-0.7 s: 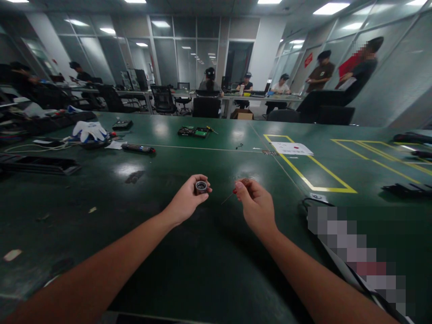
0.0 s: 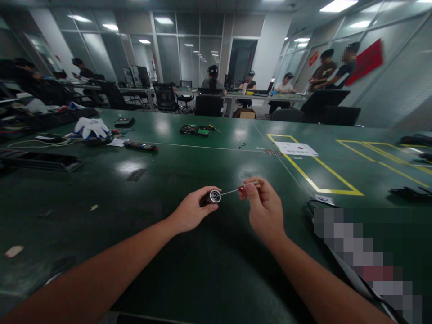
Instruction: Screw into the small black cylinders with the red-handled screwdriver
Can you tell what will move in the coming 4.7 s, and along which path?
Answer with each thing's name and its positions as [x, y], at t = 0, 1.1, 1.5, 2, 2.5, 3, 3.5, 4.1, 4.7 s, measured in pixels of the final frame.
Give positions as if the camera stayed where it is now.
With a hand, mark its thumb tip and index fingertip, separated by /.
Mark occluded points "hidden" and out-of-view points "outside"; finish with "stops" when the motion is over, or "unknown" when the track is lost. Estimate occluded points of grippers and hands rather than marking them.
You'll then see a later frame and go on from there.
red-handled screwdriver: [240, 189] [236, 188] [233, 189] [231, 192] [237, 191] [234, 189] [231, 190] [237, 190] [240, 186]
small black cylinder: [213, 196] [205, 191] [206, 194] [205, 195] [209, 197] [207, 194] [206, 194] [209, 195] [203, 193]
left hand: [217, 207]/[221, 191] [206, 195]/[214, 184] [207, 198]/[214, 187] [207, 200]/[214, 188] [208, 200]/[218, 190] [208, 201]/[215, 189] [207, 200]/[214, 188] [208, 199]/[218, 188] [203, 196]/[212, 185]
right hand: [248, 182]/[244, 184] [245, 179]/[240, 186] [243, 181]/[237, 184] [236, 188]/[230, 190] [245, 178]/[240, 186] [242, 181]/[237, 184] [237, 184]/[233, 186] [244, 178]/[239, 187] [249, 177]/[245, 182]

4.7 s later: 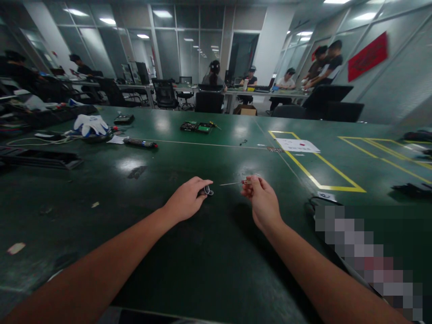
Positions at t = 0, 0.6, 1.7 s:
small black cylinder: [205, 190] [207, 195] [147, 165]
left hand: [204, 194]/[213, 183] [214, 198]/[210, 193] [142, 157]/[147, 157]
right hand: [251, 173]/[247, 179] [236, 181]/[235, 179] [238, 181]/[237, 179]

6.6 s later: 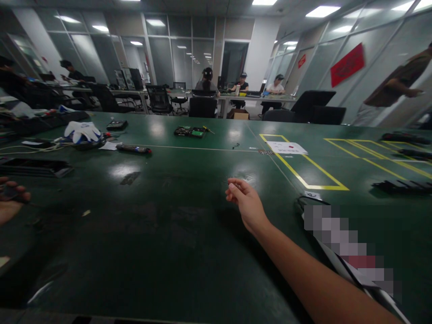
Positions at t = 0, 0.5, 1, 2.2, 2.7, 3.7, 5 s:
small black cylinder: hidden hidden [65, 176] [211, 198] [207, 194] [204, 193] [203, 191]
small round metal insert: hidden hidden hidden [214, 196] [211, 193] [207, 192] [206, 191]
right hand: [229, 184]/[228, 182] [229, 184]/[228, 181] [231, 183]/[229, 177] [252, 177]/[244, 181] [239, 188]/[232, 192] [238, 179]/[234, 182] [238, 178]/[233, 182]

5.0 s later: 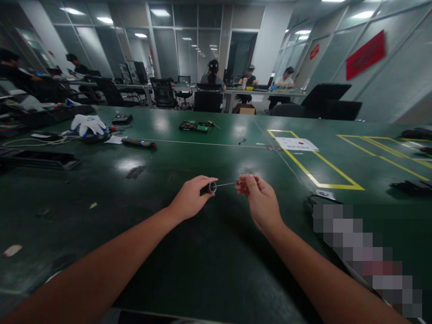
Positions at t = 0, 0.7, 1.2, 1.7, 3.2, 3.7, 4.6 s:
small round metal insert: [213, 187] [213, 187] [213, 189] [214, 190] [216, 194] [228, 206] hidden
left hand: [213, 193]/[219, 181] [212, 193]/[220, 180] [213, 194]/[221, 180] [213, 196]/[221, 183] [210, 194]/[217, 183] [214, 201]/[227, 196] [211, 188]/[218, 189]

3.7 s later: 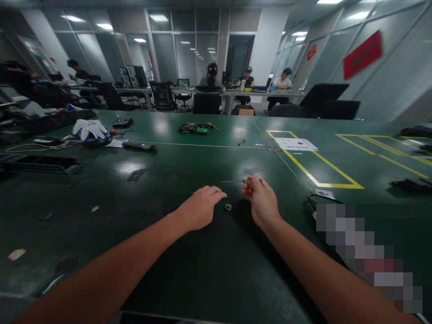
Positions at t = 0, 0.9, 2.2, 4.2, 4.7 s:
left hand: [214, 202]/[227, 197] [211, 189]/[218, 190] unknown

